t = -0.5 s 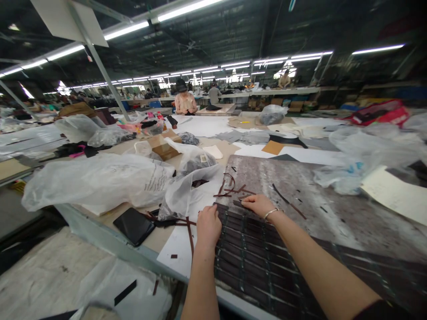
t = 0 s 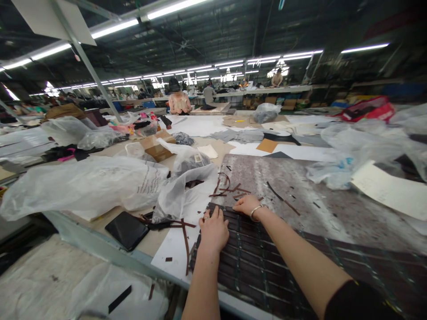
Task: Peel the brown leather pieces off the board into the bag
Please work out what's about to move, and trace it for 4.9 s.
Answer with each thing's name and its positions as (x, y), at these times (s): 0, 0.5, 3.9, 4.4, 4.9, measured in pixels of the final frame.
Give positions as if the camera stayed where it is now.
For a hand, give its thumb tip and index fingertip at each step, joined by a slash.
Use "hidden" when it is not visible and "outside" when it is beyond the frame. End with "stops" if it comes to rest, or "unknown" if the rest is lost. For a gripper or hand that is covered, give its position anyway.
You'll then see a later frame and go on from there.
right hand: (234, 209)/(235, 211) (233, 208)/(235, 209) (273, 260)/(273, 231) (271, 258)/(274, 229) (312, 258)/(307, 225)

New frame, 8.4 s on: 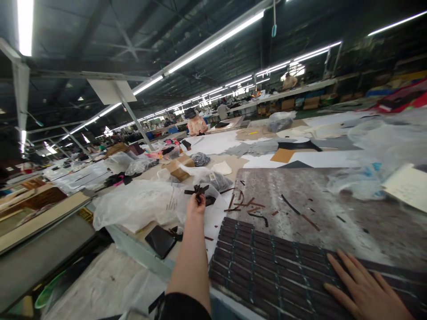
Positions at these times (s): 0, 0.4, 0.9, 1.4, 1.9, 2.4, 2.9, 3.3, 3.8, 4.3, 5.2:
bunch of dark brown leather strips: (197, 192) (257, 224) (224, 224) (202, 224) (199, 225) (196, 230) (198, 227) (205, 225) (213, 224) (221, 225) (230, 225)
dark brown leather strip: hidden hidden hidden (214, 211) (206, 212) (211, 181) (244, 195) (266, 224) (262, 228) (262, 228) hidden
left hand: (198, 192)/(199, 191) (253, 221)/(251, 219) unknown
right hand: (330, 286)/(327, 258) (275, 225)/(274, 206) (235, 214)/(230, 208) (215, 212)/(214, 211) (207, 212)/(210, 213) (210, 179)/(212, 182) (243, 192)/(244, 196) (267, 227)/(264, 221) (262, 226)/(261, 224) (262, 226)/(260, 226) (261, 230)/(258, 233)

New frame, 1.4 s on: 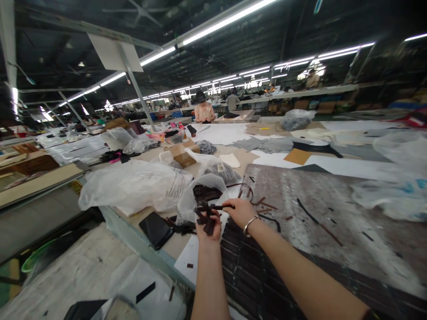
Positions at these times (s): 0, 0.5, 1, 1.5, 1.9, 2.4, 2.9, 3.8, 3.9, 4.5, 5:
bunch of dark brown leather strips: (207, 218) (203, 218) (198, 224) (201, 221) (210, 220) (220, 220) (230, 223) (241, 225) (243, 226) (259, 232) (257, 234)
dark brown leather strip: (222, 206) (213, 205) (220, 172) (259, 192) (280, 229) (274, 232) (273, 232) hidden hidden hidden hidden
dark brown leather strip: hidden hidden hidden hidden hidden hidden hidden hidden hidden (280, 229) (300, 243)
left hand: (208, 212)/(207, 207) (204, 215)/(203, 211) (200, 216)/(198, 213) (204, 215)/(202, 211) (211, 213)/(210, 209) (221, 212)/(221, 208) (231, 213)/(230, 211) (243, 217)/(242, 216) (245, 218)/(245, 215) (262, 224)/(264, 221) (258, 222)/(259, 220)
right hand: (224, 207)/(222, 206) (215, 206)/(218, 208) (219, 170)/(221, 173) (258, 190)/(258, 193) (281, 232)/(277, 225) (274, 230)/(272, 227) (274, 230)/(271, 229) (273, 234)/(269, 237) (274, 235)/(269, 237) (287, 231)/(283, 234) (302, 241)/(302, 245)

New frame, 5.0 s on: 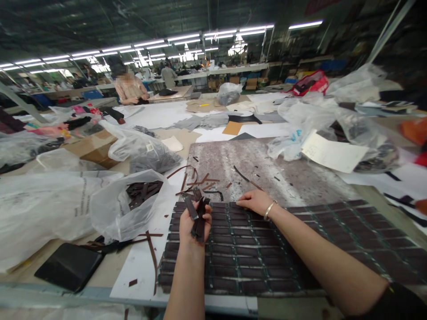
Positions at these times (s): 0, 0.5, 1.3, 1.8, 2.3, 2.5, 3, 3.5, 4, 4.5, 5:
bunch of dark brown leather strips: (198, 215) (198, 214) (152, 231) (107, 250) (110, 250) (111, 249) (118, 244) (180, 216) (217, 206) (233, 196) (222, 208)
dark brown leather strip: hidden hidden hidden hidden hidden hidden hidden hidden hidden (244, 205) (280, 203)
left hand: (199, 203)/(199, 201) (202, 203)/(202, 202) (150, 216)/(149, 213) (101, 242)/(101, 233) (105, 241)/(105, 233) (105, 239)/(106, 232) (113, 234)/(113, 229) (180, 206)/(186, 209) (215, 201)/(218, 201) (242, 200)/(239, 203) (218, 200)/(218, 196)
right hand: (238, 202)/(239, 205) (236, 205)/(238, 204) (208, 221)/(207, 201) (184, 230)/(184, 196) (185, 231)/(186, 197) (185, 231)/(186, 197) (181, 237)/(178, 209) (187, 249)/(186, 225) (233, 229)/(229, 219) (238, 212)/(235, 208) (280, 199)/(269, 200)

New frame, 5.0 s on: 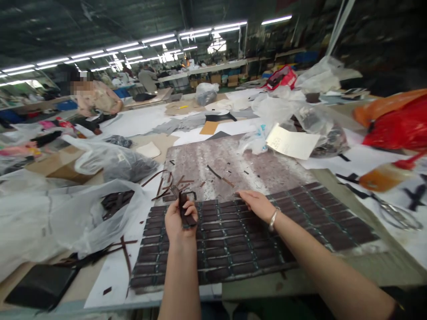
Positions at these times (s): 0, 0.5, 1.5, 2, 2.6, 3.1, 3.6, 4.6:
bunch of dark brown leather strips: (184, 209) (187, 210) hidden hidden (201, 206) (210, 210) (224, 204) (195, 203)
dark brown leather strip: (240, 196) (224, 202) hidden hidden hidden hidden hidden hidden
dark brown leather strip: hidden hidden hidden hidden hidden hidden (230, 202) (243, 195)
right hand: (239, 193)/(232, 195) (222, 198)/(223, 199) (222, 207)/(223, 208) (222, 211)/(220, 212) (222, 213)/(223, 213) (226, 210)/(221, 203) (234, 202)/(233, 202) (247, 192)/(244, 191)

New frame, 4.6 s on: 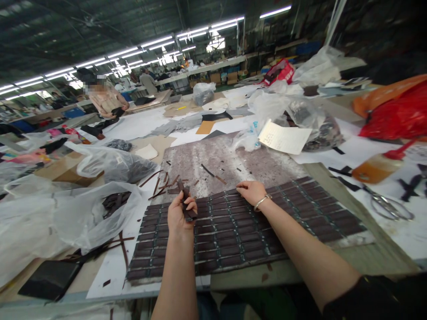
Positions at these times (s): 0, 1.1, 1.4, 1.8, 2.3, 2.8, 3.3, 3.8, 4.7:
bunch of dark brown leather strips: (186, 200) (187, 199) (189, 198) (191, 199) (194, 197) (196, 197) (203, 196) (206, 195) (214, 196)
dark brown leather strip: (235, 191) (221, 195) (221, 195) (221, 195) (227, 193) (228, 193) (228, 190) (241, 183) (255, 184)
left hand: (184, 194)/(184, 193) (186, 192)/(186, 191) (188, 192)/(187, 191) (189, 191)/(189, 191) (194, 191)/(193, 192) (197, 191)/(195, 191) (208, 191)/(203, 195) (212, 191)/(208, 195) (218, 193)/(214, 196)
right hand: (239, 188)/(236, 187) (225, 195)/(222, 194) (225, 195)/(223, 196) (225, 195)/(224, 197) (230, 194)/(225, 192) (230, 193)/(226, 193) (235, 193)/(225, 189) (245, 182)/(246, 184) (253, 186)/(253, 185)

